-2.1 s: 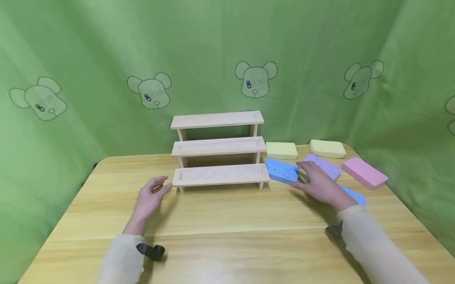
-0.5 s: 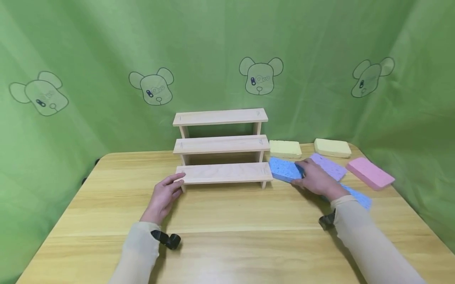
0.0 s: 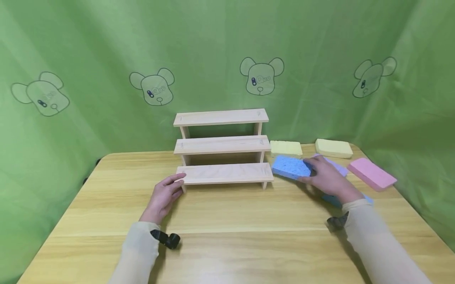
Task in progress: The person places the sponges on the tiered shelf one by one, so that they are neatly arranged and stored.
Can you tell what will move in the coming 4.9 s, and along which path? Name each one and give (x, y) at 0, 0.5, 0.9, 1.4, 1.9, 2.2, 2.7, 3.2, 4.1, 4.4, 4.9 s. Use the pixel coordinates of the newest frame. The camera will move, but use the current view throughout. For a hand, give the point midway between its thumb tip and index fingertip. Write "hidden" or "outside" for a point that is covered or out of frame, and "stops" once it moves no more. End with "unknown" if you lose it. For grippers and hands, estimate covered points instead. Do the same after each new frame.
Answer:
blue sponge: (291, 167) (295, 163) (298, 158) (298, 150) (288, 142) (281, 138) (266, 132) (251, 129) (232, 126) (227, 122) (222, 118)
right hand: (310, 168) (314, 163) (318, 159) (318, 154) (309, 145) (301, 141) (287, 134) (272, 130) (253, 126) (248, 122) (243, 118)

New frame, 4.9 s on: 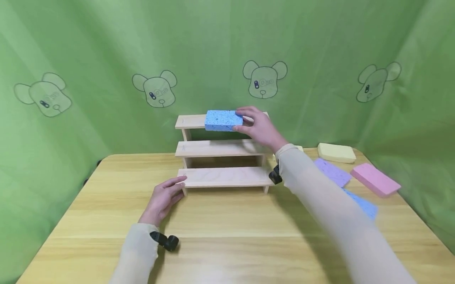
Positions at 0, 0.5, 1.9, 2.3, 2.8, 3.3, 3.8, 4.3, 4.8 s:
blue sponge: (224, 121) (217, 119) (213, 117) stops
right hand: (245, 121) (238, 119) (245, 116) (252, 126) (271, 135) (299, 144) (321, 154) (340, 163) (344, 171)

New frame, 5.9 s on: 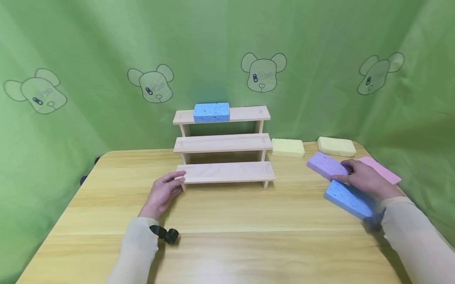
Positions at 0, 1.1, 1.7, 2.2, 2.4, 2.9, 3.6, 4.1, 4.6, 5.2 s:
purple sponge: (328, 166) (328, 166) (330, 161) (328, 160) (327, 160) (323, 158) (318, 157) (312, 153) (304, 147) (300, 140)
right hand: (345, 169) (344, 167) (347, 163) (346, 160) (345, 161) (342, 159) (337, 157) (331, 154) (326, 149) (321, 141)

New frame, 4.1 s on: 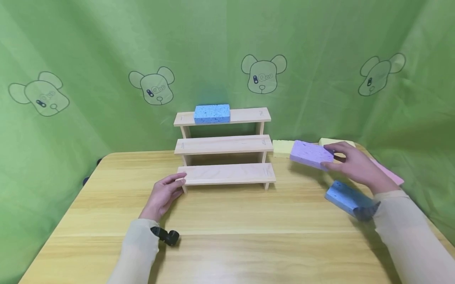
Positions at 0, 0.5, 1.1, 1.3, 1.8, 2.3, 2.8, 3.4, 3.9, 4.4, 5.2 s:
purple sponge: (312, 155) (305, 149) (300, 142) (296, 141) (293, 136) (284, 133) (275, 126) (267, 122) (260, 118) (258, 113) (252, 110)
right hand: (332, 155) (327, 150) (322, 143) (319, 141) (315, 137) (306, 134) (298, 126) (290, 120) (282, 117) (280, 112) (273, 110)

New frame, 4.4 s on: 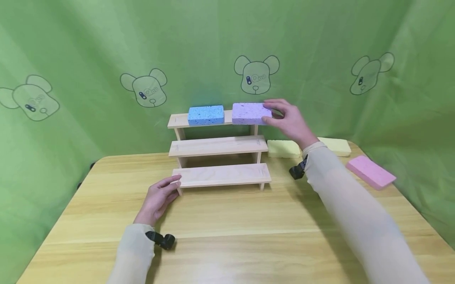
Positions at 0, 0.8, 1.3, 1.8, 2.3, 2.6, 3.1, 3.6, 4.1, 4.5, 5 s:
right hand: (273, 112) (267, 110) (266, 110) (272, 108) (281, 112) (286, 118) (307, 126) (331, 141) (350, 157) (361, 173) (372, 185)

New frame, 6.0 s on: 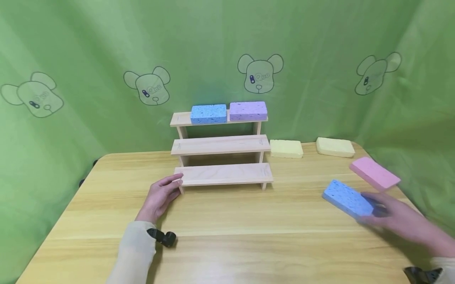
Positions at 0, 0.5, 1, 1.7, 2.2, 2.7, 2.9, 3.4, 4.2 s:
blue sponge: (349, 200) (348, 199) (345, 198) (333, 189) (318, 184) (310, 177) (306, 171) (289, 162) (271, 156)
right hand: (371, 202) (370, 202) (369, 199) (358, 190) (343, 185) (337, 178) (334, 173) (318, 165) (297, 157)

